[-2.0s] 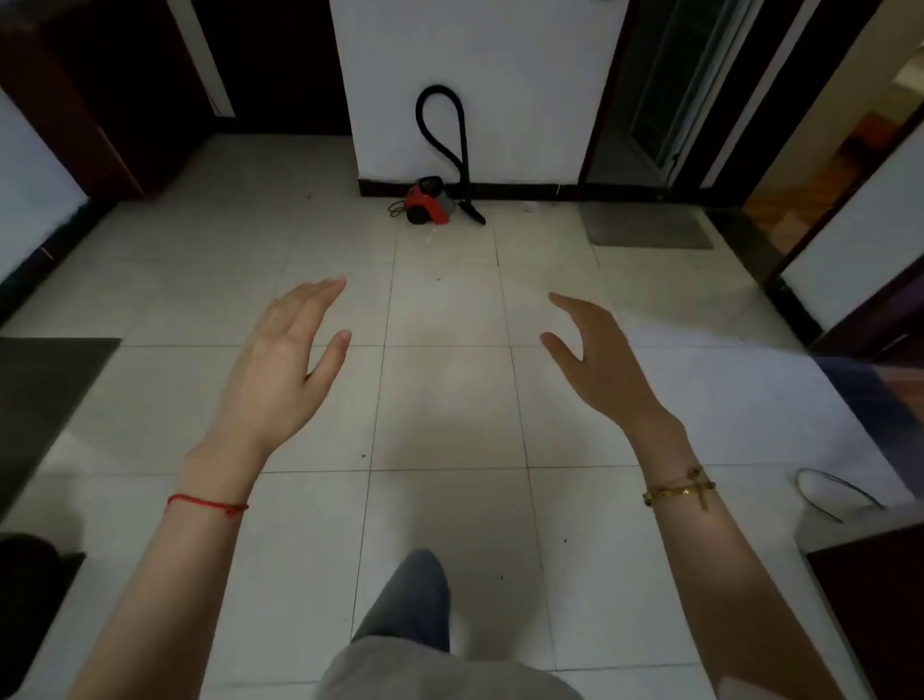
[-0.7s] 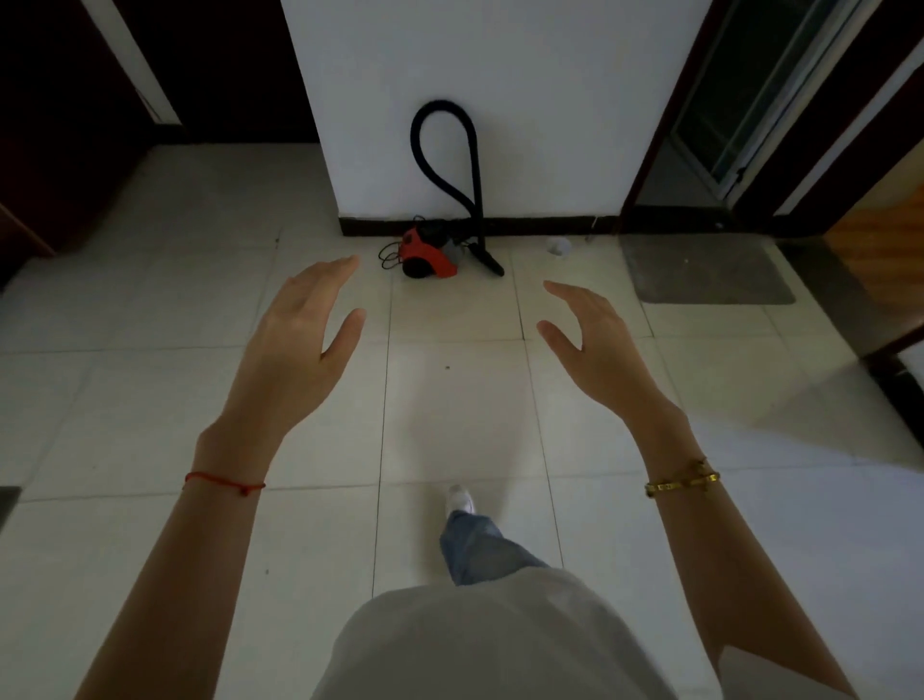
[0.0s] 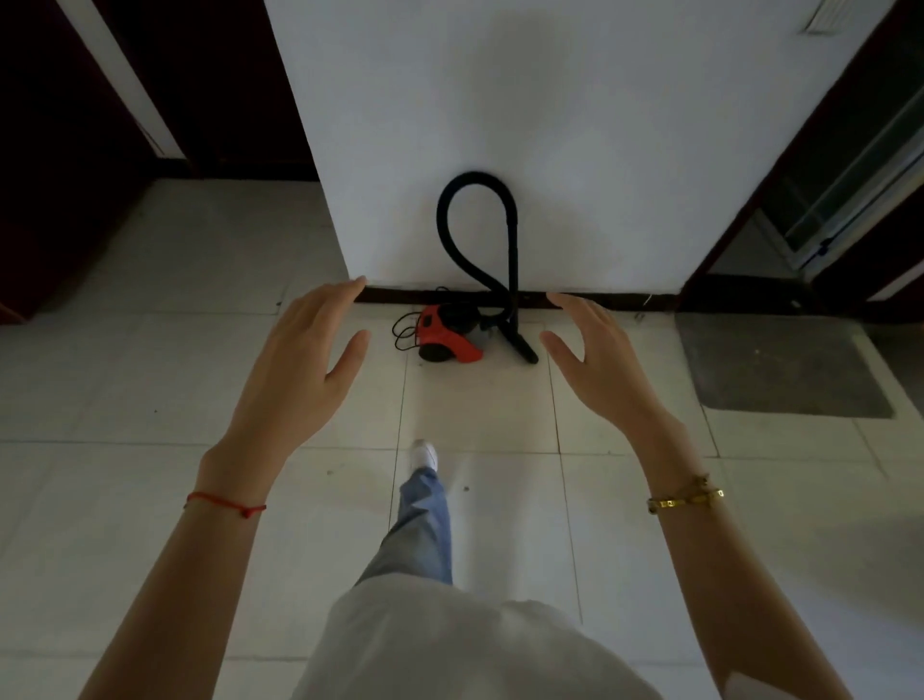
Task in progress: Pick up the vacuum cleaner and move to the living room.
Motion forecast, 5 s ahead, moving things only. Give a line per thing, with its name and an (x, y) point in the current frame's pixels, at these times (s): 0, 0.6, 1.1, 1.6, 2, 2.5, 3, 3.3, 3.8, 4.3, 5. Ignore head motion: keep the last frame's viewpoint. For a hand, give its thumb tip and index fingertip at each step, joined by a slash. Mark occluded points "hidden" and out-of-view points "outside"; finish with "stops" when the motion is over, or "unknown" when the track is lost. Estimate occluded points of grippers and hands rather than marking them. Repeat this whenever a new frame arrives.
black power cord with plug: (406, 331) (406, 331) (406, 331) (406, 331) (406, 331) (406, 331) (406, 331) (406, 331) (444, 307) (428, 284) (408, 323)
left hand: (366, 334)/(359, 279) (395, 130)/(396, 101) (432, 130)/(432, 112) (435, 216)/(437, 204) (430, 277)/(433, 266) (438, 295)/(441, 285) (460, 295)/(462, 285) (455, 296)/(456, 287) (450, 298)/(447, 297) (435, 271)/(435, 269) (455, 313)/(457, 291)
right hand: (544, 330)/(552, 290) (508, 156)/(515, 137) (530, 153)/(535, 139) (503, 232)/(518, 211) (482, 285)/(506, 260) (485, 283)/(514, 266) (493, 277)/(515, 265) (497, 276)/(515, 267) (496, 275)/(514, 267) (496, 275)/(514, 267) (491, 277)/(506, 273)

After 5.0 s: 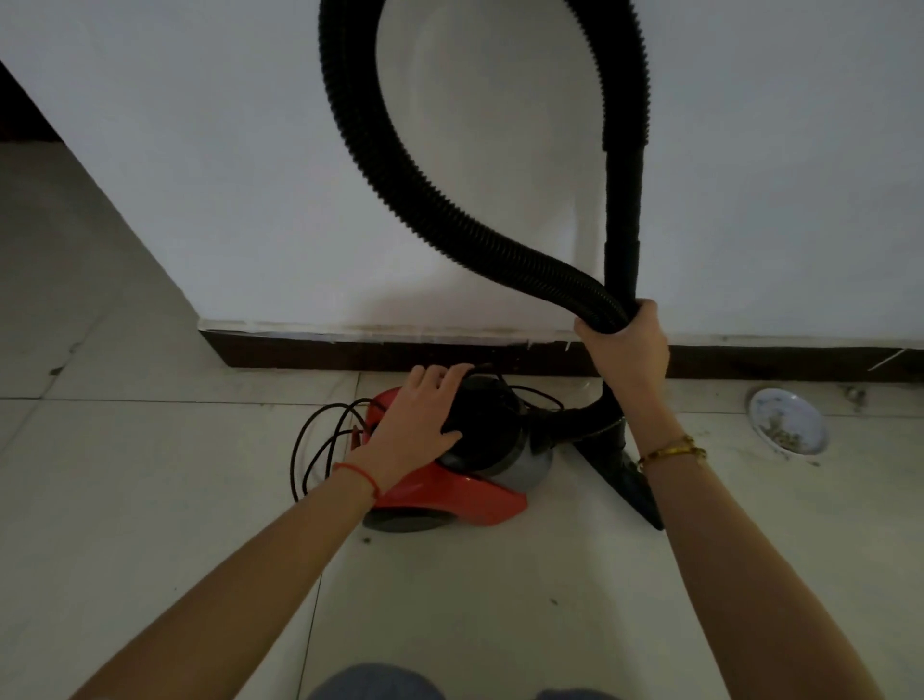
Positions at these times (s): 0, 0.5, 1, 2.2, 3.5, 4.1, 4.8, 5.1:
black vacuum hose with wand and nozzle: (624, 231) (592, 237) (602, 207) hidden hidden hidden hidden hidden
black power cord with plug: (335, 436) (337, 424) (323, 363) hidden hidden hidden hidden hidden
left hand: (461, 428)/(467, 361) (452, 409)/(469, 369) (454, 406)/(471, 361) unknown
right hand: (576, 321)/(619, 308) (572, 322)/(601, 303) (588, 307)/(613, 279) unknown

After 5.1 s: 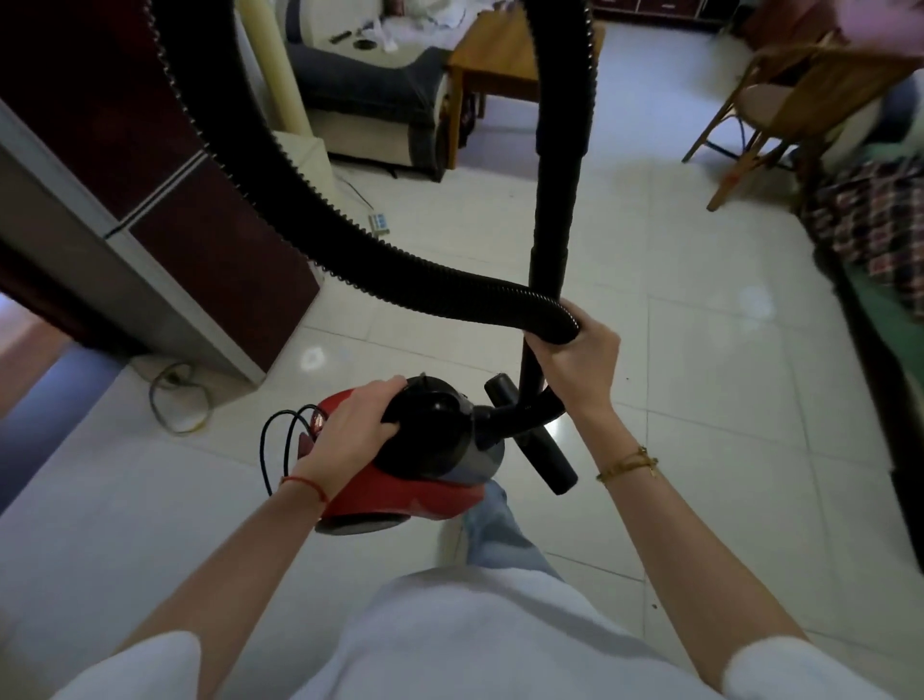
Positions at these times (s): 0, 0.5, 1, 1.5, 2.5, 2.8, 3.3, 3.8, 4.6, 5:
red and black vacuum cleaner: (404, 452) (425, 291) (422, 187) (418, 120) (430, 102) (428, 139) (427, 183) stops
black vacuum hose with wand and nozzle: (550, 238) (520, 66) outside outside outside (450, 28) (444, 93) (438, 105) (444, 97) (445, 96)
black power cord with plug: (292, 437) (348, 240) (361, 129) (369, 59) (396, 56) (401, 105) (402, 159) (401, 170) stops
left hand: (393, 422)/(408, 400) (417, 230)/(425, 226) (421, 120)/(423, 122) (416, 63)/(423, 54) (428, 59)/(430, 50) (428, 105)/(428, 96) (426, 156)/(426, 146) (425, 166)/(426, 156) (428, 161)/(424, 156) (429, 158)/(423, 156)
right hand: (525, 323)/(536, 305) (509, 137)/(513, 124) (485, 52)/(488, 44) outside (457, 2)/outside (453, 59)/(454, 53) (447, 118)/(449, 113) (443, 128)/(444, 120) (446, 122)/(448, 118) (438, 124)/(453, 109)

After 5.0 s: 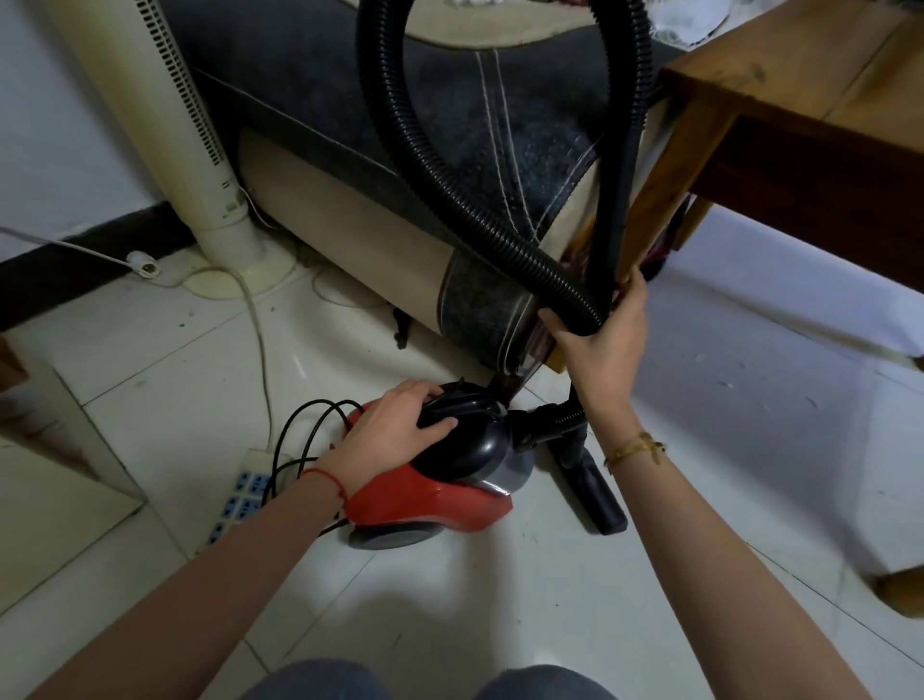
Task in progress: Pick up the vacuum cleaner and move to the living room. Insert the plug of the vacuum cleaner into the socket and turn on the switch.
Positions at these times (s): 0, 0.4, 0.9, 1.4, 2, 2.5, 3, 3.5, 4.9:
black vacuum hose with wand and nozzle: (614, 209) (631, 228) stops
black power cord with plug: (310, 434) (308, 425) (346, 389) (292, 426) (262, 472) (248, 503) (240, 519) (240, 525) (296, 503)
left hand: (455, 417)/(445, 390) (366, 384)/(399, 377) (301, 405)/(326, 406) (280, 511)/(278, 473) (230, 536)/(208, 516) (237, 546)/(194, 523) (231, 548)/(186, 529) (233, 548)/(189, 530) (352, 474)/(352, 435)
right hand: (542, 309)/(630, 268) (510, 306)/(544, 263) (362, 364)/(360, 398) (286, 424)/(283, 429) (240, 456)/(253, 462) (208, 492)/(223, 487) (198, 512)/(208, 499) (188, 526)/(190, 513) (376, 377)/(377, 377)

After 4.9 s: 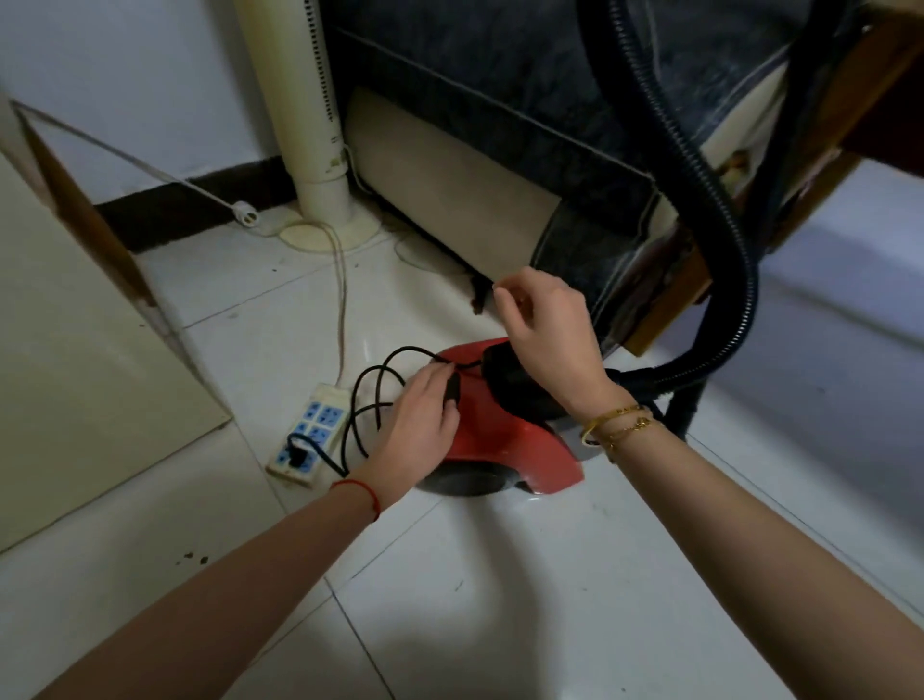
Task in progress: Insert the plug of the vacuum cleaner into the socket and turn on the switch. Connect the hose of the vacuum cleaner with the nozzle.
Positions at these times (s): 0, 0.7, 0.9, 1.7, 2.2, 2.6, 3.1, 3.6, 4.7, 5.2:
black vacuum hose with wand and nozzle: (772, 166) (772, 166) (772, 166) (772, 166) (772, 166) (776, 178) (799, 202) (902, 124) outside (829, 553)
left hand: (450, 400)/(450, 365) (441, 417)/(452, 387) (437, 420)/(453, 389) (532, 281)/(554, 258) (811, 98)/(842, 56) (801, 131)/(860, 79) (862, 95)/(869, 96) outside outside outside
right hand: (502, 289)/(499, 294) (512, 334)/(511, 324) (508, 329)/(506, 320) (645, 212)/(636, 212) (820, 142)/(829, 133) (756, 179)/(794, 164) (780, 205)/(810, 179) outside outside outside

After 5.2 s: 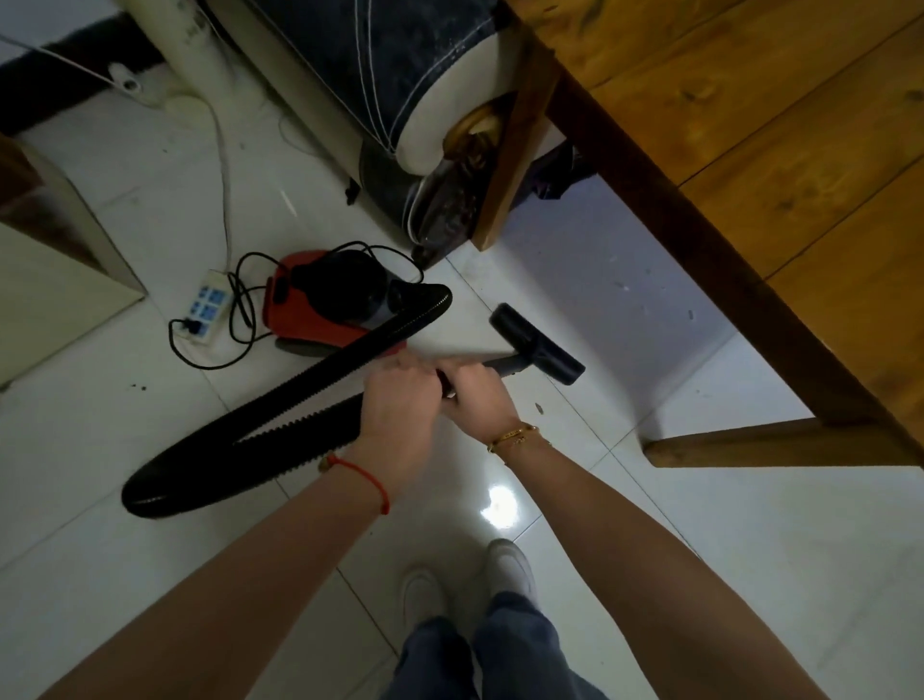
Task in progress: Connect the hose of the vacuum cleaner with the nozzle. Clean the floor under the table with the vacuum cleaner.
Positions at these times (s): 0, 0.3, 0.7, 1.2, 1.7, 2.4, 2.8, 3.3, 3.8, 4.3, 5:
black vacuum hose with wand and nozzle: (375, 407) (374, 401) (390, 393) (451, 379) (481, 362) (527, 320) (550, 297) (498, 324) (476, 345) (532, 300) (602, 248)
left hand: (416, 380)/(414, 368) (405, 416)/(400, 396) (398, 405)/(389, 385) (456, 396)/(442, 384) (480, 378)/(472, 359) (521, 330)/(516, 315) (543, 305)/(539, 290) (494, 342)/(484, 320) (476, 367)/(463, 347) (524, 313)/(520, 295) (587, 258)/(586, 239)
right hand: (436, 397)/(439, 387) (426, 386)/(437, 375) (408, 396)/(415, 390) (465, 374)/(473, 366) (491, 355)/(497, 355) (525, 320)/(531, 317) (544, 297)/(547, 295) (489, 324)/(496, 323) (483, 336)/(492, 336) (534, 297)/(541, 293) (593, 250)/(599, 248)

